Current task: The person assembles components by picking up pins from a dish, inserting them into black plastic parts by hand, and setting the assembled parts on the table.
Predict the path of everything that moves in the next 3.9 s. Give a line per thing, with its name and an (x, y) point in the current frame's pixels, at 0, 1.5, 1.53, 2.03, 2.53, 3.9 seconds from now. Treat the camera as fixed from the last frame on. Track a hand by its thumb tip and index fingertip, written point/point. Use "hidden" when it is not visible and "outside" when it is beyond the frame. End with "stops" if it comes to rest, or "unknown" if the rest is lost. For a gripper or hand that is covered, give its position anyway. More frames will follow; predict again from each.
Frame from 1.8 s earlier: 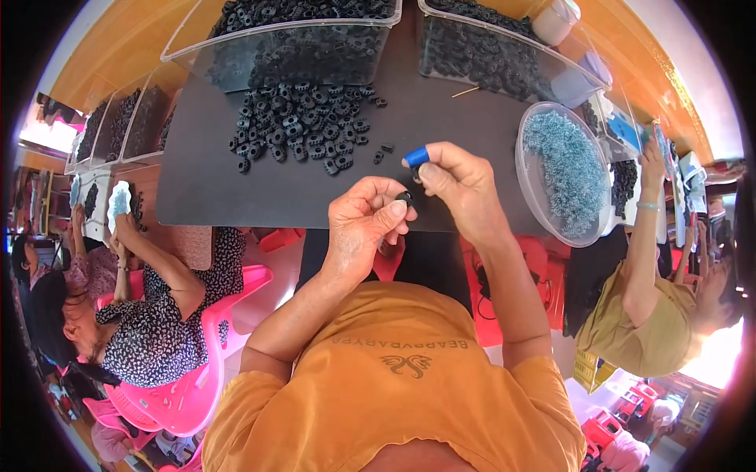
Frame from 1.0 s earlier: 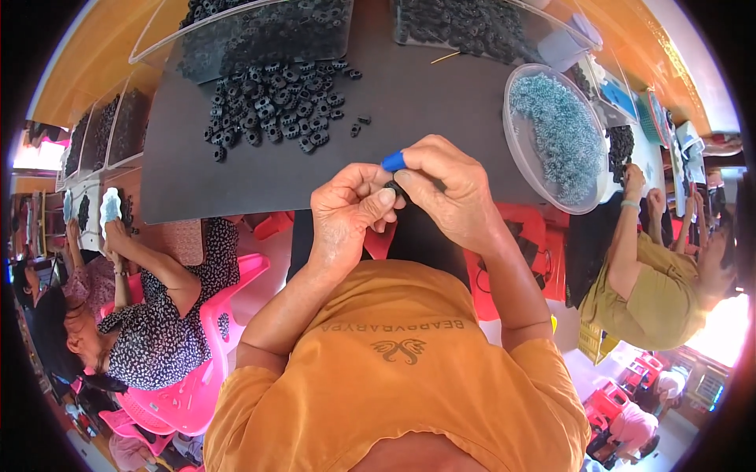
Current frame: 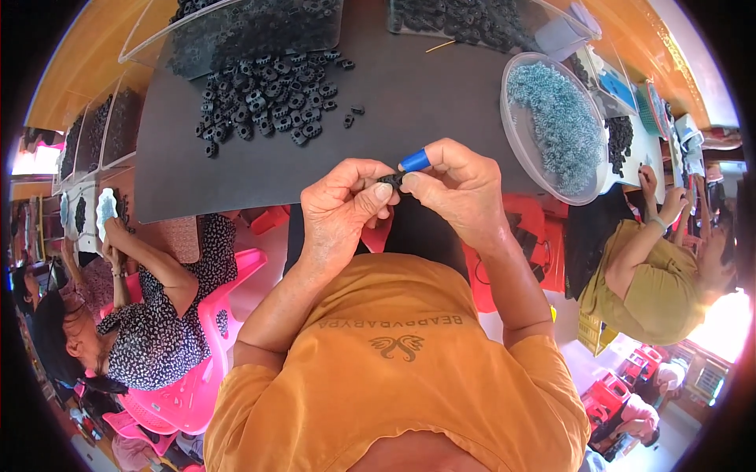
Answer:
left hand: (387, 185)/(388, 172) (399, 168)/(399, 160) (399, 166)/(399, 158) (401, 156)/(400, 148) outside (377, 170)/(373, 161)
right hand: (410, 176)/(411, 170) (430, 164)/(427, 155) (431, 163)/(427, 153) (438, 166)/(433, 151) (443, 161)/(438, 147) (536, 134)/(534, 121)

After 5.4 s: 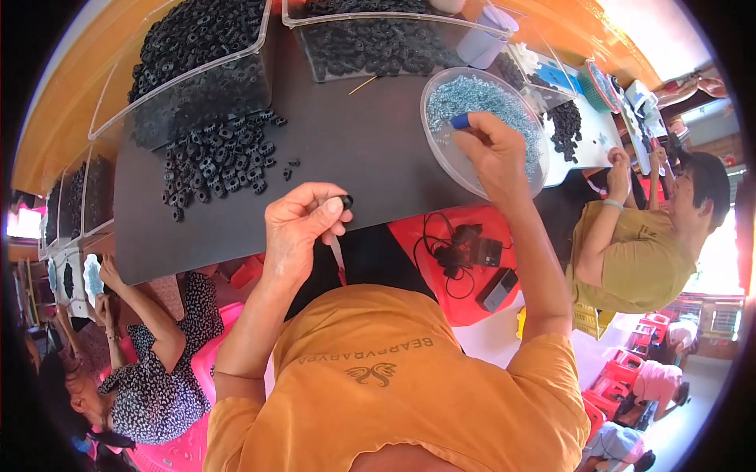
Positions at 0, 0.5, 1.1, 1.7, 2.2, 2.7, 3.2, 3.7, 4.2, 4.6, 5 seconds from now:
black oval plastic housing: (345, 202) (360, 173) (313, 157) (301, 150) (316, 185) (291, 209) (285, 210) (304, 206) (308, 211) (311, 211) (307, 198)
small black plastic insert: (294, 163) (294, 163) (294, 163) (294, 163) (294, 163) (294, 163) (304, 180) (315, 200) (316, 208) (317, 210) (317, 196)
small metal spring pin: hidden (374, 169) (345, 174) (346, 163) (324, 180) hidden hidden hidden hidden hidden hidden
small metal spring pin: hidden hidden (324, 162) (291, 139) stops
left hand: (338, 199)/(341, 195) (360, 176)/(354, 165) (315, 161)/(310, 155) (302, 155)/(299, 146) (315, 189)/(316, 178) (288, 214)/(289, 204) (281, 214)/(281, 204) (299, 209)/(300, 197) (305, 213)/(306, 200) (311, 212)/(311, 203) (310, 201)/(307, 189)
right hand: (461, 139)/(460, 126) (383, 171)/(381, 155) (354, 176)/(359, 156) (353, 161)/(356, 145) (336, 176)/(330, 160) (327, 197)/(317, 180) (309, 162)/(308, 156) (330, 197)/(325, 191) (328, 206)/(322, 200) (327, 207)/(336, 203) (333, 201)/(332, 191)

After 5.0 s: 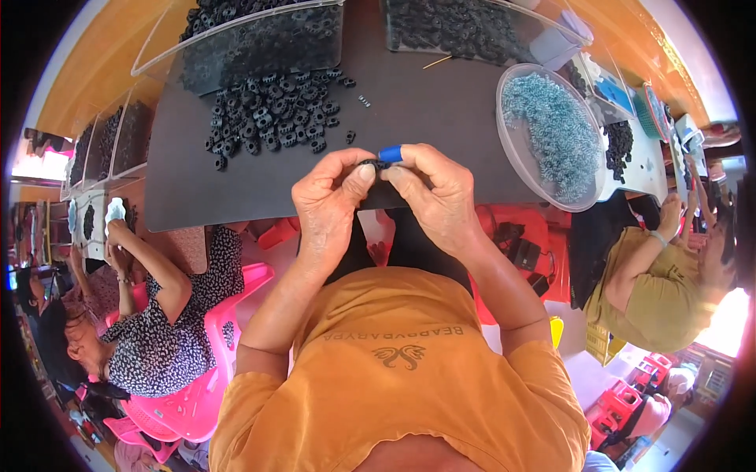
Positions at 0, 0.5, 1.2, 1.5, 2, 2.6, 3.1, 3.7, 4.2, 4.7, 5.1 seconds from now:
small metal spring pin: (364, 100) (364, 100) (364, 100) (364, 100) (364, 100) (364, 100) (364, 100) (359, 118) (355, 133) (351, 150) hidden
black oval plastic housing: hidden hidden hidden hidden hidden (318, 140) (331, 148) (318, 146) (329, 149) (341, 152) (342, 163)
left hand: (372, 170)/(371, 156) (394, 170)/(392, 161) (392, 163)/(397, 153) outside (319, 122)/(324, 107) (314, 151)/(310, 137) (329, 150)/(328, 144) (317, 147)/(321, 134) (327, 145)/(332, 131) (334, 151)/(334, 142) (340, 163)/(340, 153)
right hand: (396, 174)/(398, 162) (431, 167)/(428, 154) (425, 170)/(423, 160) (427, 167)/(425, 158) (428, 169)/(427, 158) (390, 126)/(398, 123) (372, 107)/(369, 102) (353, 114)/(354, 110) (373, 135)/(377, 126) (367, 154)/(366, 145) (362, 163)/(363, 154)

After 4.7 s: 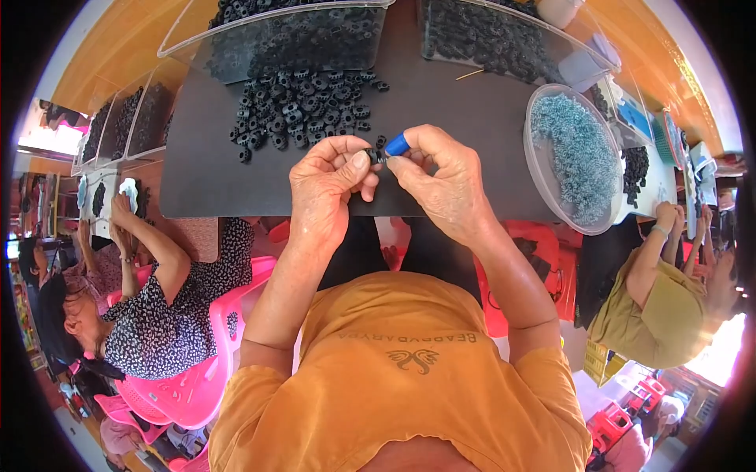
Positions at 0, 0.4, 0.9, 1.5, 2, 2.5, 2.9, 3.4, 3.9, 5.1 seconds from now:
small black plastic insert: (382, 140) (382, 140) (382, 140) (379, 144) (382, 160) (387, 174) (394, 176) hidden hidden hidden
black oval plastic housing: (373, 156) (373, 167) (347, 162) (349, 164) (370, 168) (378, 180) (384, 179) hidden hidden hidden
left hand: (366, 154)/(367, 144) (371, 167)/(371, 156) (346, 165)/(346, 156) (346, 165)/(346, 157) (368, 171)/(371, 161) (378, 182)/(380, 171) (386, 181)/(388, 172) (392, 177)/(396, 168) (394, 175)/(396, 173) (336, 144)/(339, 127)
right hand: (399, 161)/(399, 151) (394, 169)/(396, 160) (397, 144)/(394, 133) (391, 148)/(392, 139) (394, 158)/(391, 149) (398, 175)/(404, 174) (408, 179)/(413, 173) (432, 162)/(436, 155) (437, 167)/(434, 160) (549, 150)/(555, 150)

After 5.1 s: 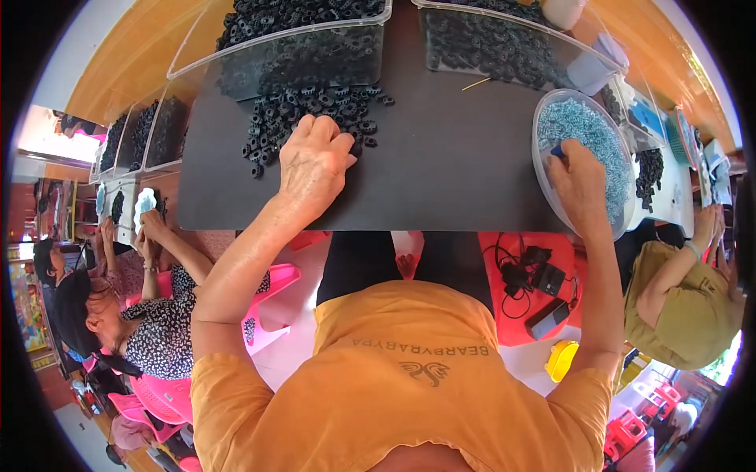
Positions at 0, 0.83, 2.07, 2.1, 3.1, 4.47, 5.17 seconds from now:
black oval plastic housing: (356, 150) (402, 179) (398, 191) (397, 191) (352, 184) (367, 180) (385, 174)
left hand: (345, 158)/(347, 142) (400, 188)/(401, 176) (395, 190)/(399, 180) (392, 190)/(396, 180) (349, 186)/(353, 176) (363, 183)/(366, 174) (386, 178)/(386, 167)
right hand: (557, 158)/(564, 157) (422, 177)/(424, 167) (408, 201)/(405, 180) (404, 202)/(401, 179) (375, 148)/(378, 139) (403, 154)/(410, 155) (406, 180)/(405, 173)

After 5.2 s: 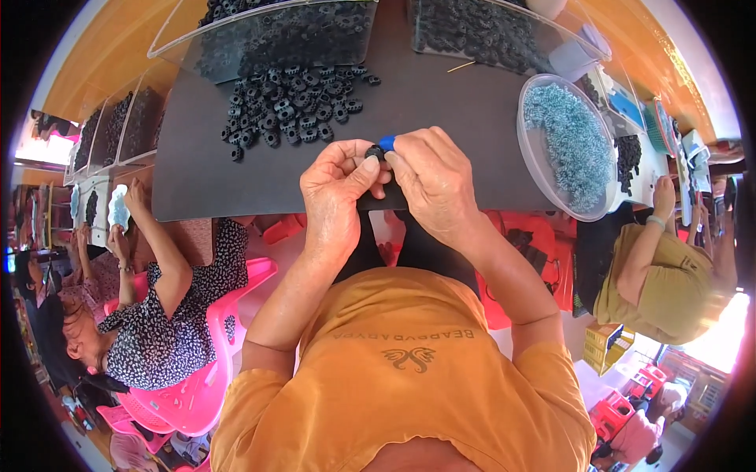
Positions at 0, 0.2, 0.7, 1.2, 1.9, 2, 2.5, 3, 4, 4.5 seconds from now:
black oval plastic housing: (374, 153) (375, 155) (389, 165) (393, 176) (394, 184) (393, 186) (384, 172) hidden hidden hidden
small black plastic insert: hidden hidden (402, 160) (404, 170) (404, 183) (403, 184) (397, 172) hidden hidden hidden
left hand: (375, 157)/(375, 146) (375, 159)/(375, 148) (390, 167)/(390, 160) (394, 177)/(394, 170) (398, 189)/(395, 176) (397, 189)/(394, 178) (383, 180)/(385, 167) (397, 188)/(400, 178) outside (351, 114)/(360, 107)
right hand: (396, 159)/(396, 151) (398, 166)/(398, 158) (413, 150)/(413, 147) (413, 165)/(416, 161) (414, 180)/(411, 176) (411, 184)/(410, 181) (421, 174)/(421, 162) (434, 161)/(429, 153) stops

